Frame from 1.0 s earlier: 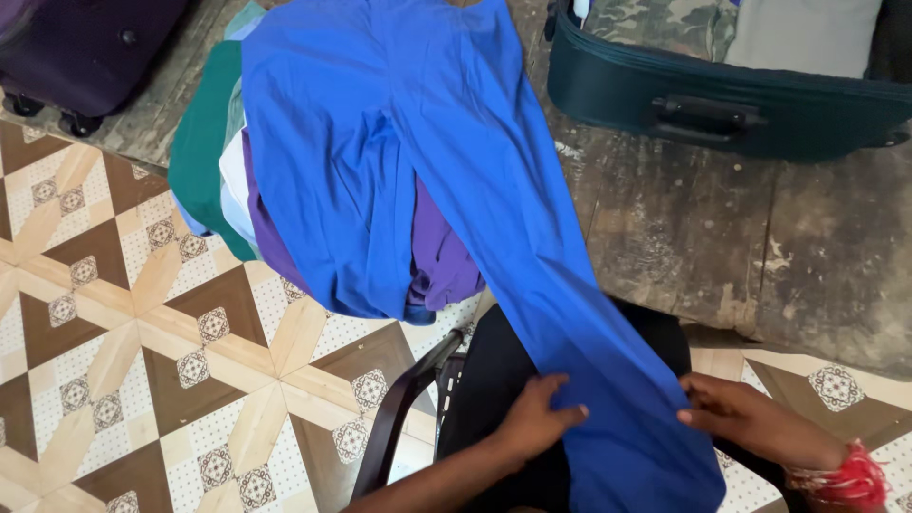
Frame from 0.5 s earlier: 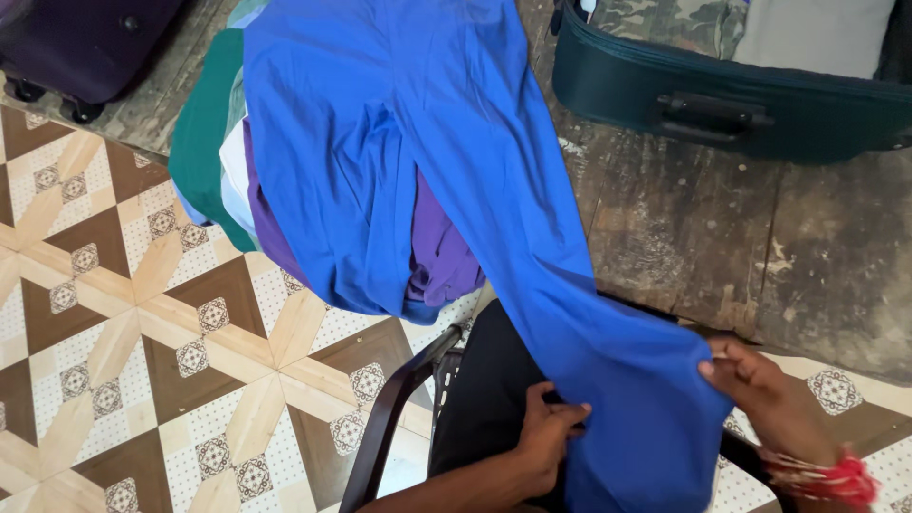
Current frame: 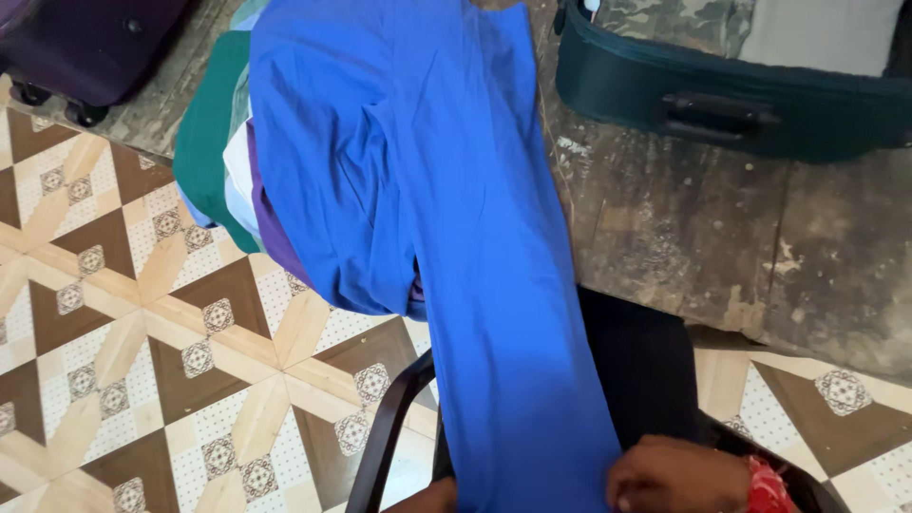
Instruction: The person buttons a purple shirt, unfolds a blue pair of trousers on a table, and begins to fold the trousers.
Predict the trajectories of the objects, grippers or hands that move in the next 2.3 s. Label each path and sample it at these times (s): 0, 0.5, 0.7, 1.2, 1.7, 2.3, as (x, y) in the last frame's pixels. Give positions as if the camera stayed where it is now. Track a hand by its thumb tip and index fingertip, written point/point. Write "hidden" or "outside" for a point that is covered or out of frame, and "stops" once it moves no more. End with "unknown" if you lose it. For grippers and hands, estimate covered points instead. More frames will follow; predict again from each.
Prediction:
blue trousers: (435, 164) (409, 159) (405, 160) (402, 155) (418, 169) (410, 183)
left hand: outside/(486, 500) (343, 168)/(386, 158) (418, 199)/(402, 175) (427, 296)/(416, 288) (346, 294)/(316, 291) (302, 350)/(310, 352)
right hand: (624, 494)/(620, 498) (610, 171)/(592, 149) (566, 216)/(571, 187) (549, 282)/(564, 257) (445, 343)/(449, 324) (382, 355)/(379, 343)

